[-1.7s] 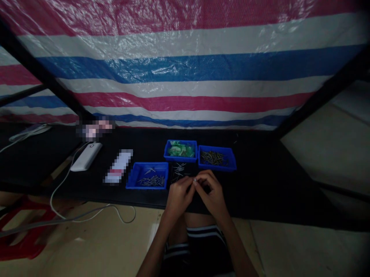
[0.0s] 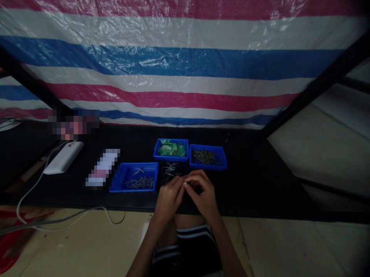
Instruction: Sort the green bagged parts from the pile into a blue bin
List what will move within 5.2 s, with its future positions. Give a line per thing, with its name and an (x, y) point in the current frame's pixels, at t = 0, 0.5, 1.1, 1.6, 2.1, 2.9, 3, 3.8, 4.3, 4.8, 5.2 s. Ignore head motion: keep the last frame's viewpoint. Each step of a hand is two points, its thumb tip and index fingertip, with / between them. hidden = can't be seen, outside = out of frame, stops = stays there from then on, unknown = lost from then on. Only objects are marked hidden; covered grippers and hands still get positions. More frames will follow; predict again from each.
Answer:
left hand: (184, 184)/(191, 180) (185, 183)/(189, 183) (183, 184)/(186, 187) (187, 189)/(184, 199) (187, 184)/(189, 177) (185, 185)/(187, 183) stops
right hand: (187, 183)/(185, 182) (188, 181)/(186, 181) (181, 164)/(177, 162) (182, 177)/(179, 178) (192, 181)/(190, 180) (190, 182)/(187, 177) (190, 183)/(186, 178) (190, 184)/(184, 182) stops

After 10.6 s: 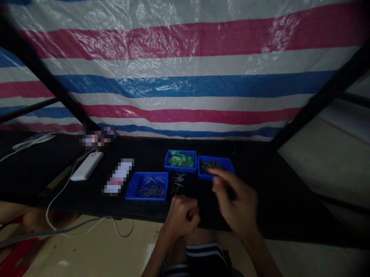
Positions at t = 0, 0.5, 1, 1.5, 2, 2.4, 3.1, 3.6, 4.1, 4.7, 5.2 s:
left hand: (195, 213)/(190, 218) (192, 209)/(186, 218) (192, 195)/(193, 200) (194, 194)/(198, 194) stops
right hand: (203, 182)/(200, 174) (186, 187)/(183, 185) (195, 191)/(191, 190) (199, 192)/(197, 190) (198, 193)/(197, 193) (197, 194)/(196, 194) (198, 194)/(197, 193) (198, 194)/(196, 193) (198, 194)/(191, 191) stops

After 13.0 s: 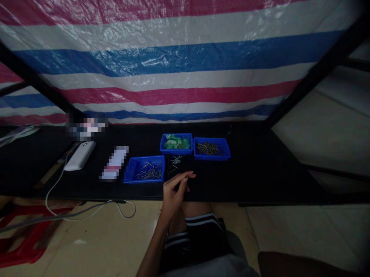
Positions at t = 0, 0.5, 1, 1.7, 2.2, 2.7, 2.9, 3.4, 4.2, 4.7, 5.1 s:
small thin metal part: (187, 178) (188, 178) (188, 176) (188, 174) (189, 173) (189, 173) (189, 174) (195, 170) hidden hidden hidden
small silver pin: hidden hidden hidden (174, 165) (174, 165) (174, 165) (174, 165) (174, 165) (176, 167) (192, 166) (190, 172)
left hand: (187, 178)/(192, 172) (187, 178)/(192, 172) (188, 176)/(193, 171) (190, 173)/(196, 168) (191, 173)/(196, 168) (191, 173)/(196, 166) (191, 174)/(196, 167) (193, 174)/(196, 167) (185, 179)/(178, 194) (188, 172)/(188, 172) (188, 174)/(189, 174)

